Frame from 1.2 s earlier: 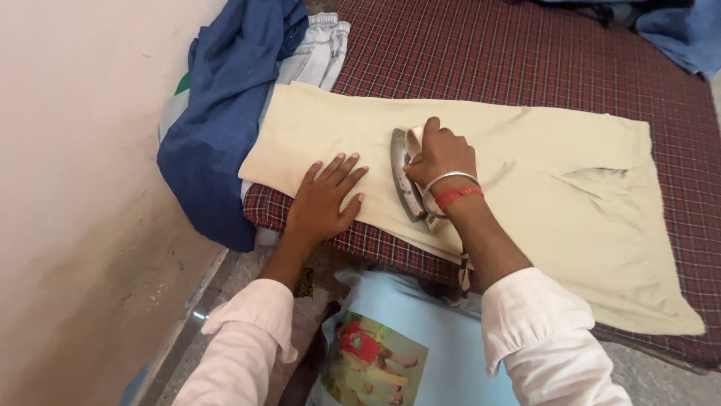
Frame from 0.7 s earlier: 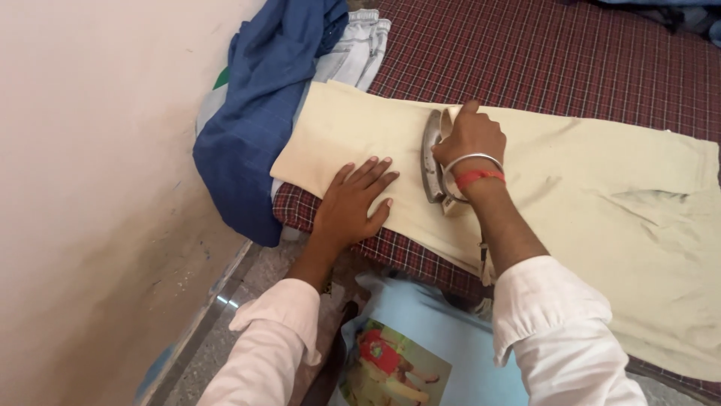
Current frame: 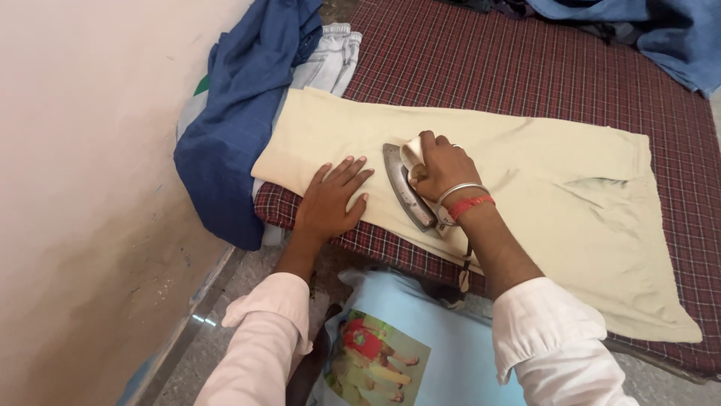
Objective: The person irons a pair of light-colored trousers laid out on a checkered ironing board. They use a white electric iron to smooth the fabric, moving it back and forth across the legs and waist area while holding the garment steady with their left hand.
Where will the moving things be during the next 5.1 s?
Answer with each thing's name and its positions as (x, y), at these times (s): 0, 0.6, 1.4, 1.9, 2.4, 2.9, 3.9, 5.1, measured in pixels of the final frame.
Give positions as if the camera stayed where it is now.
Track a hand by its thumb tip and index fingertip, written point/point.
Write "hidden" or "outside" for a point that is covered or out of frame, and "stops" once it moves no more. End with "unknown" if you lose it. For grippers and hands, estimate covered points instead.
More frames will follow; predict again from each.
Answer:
metal electric iron with white handle: (412, 184) (406, 150) (404, 181) (399, 168) (392, 157) (394, 207) (364, 147) (371, 164)
left hand: (364, 197)/(370, 171) (368, 194)/(374, 166) (364, 196)/(371, 171) (366, 197)/(371, 169) (341, 183)/(330, 158) (334, 188)/(327, 163) stops
right hand: (421, 176)/(429, 145) (415, 135)/(431, 111) (410, 170)/(415, 139) (400, 157)/(412, 127) (391, 146)/(401, 118) (391, 197)/(405, 175) (359, 138)/(377, 116) (371, 153)/(389, 129)

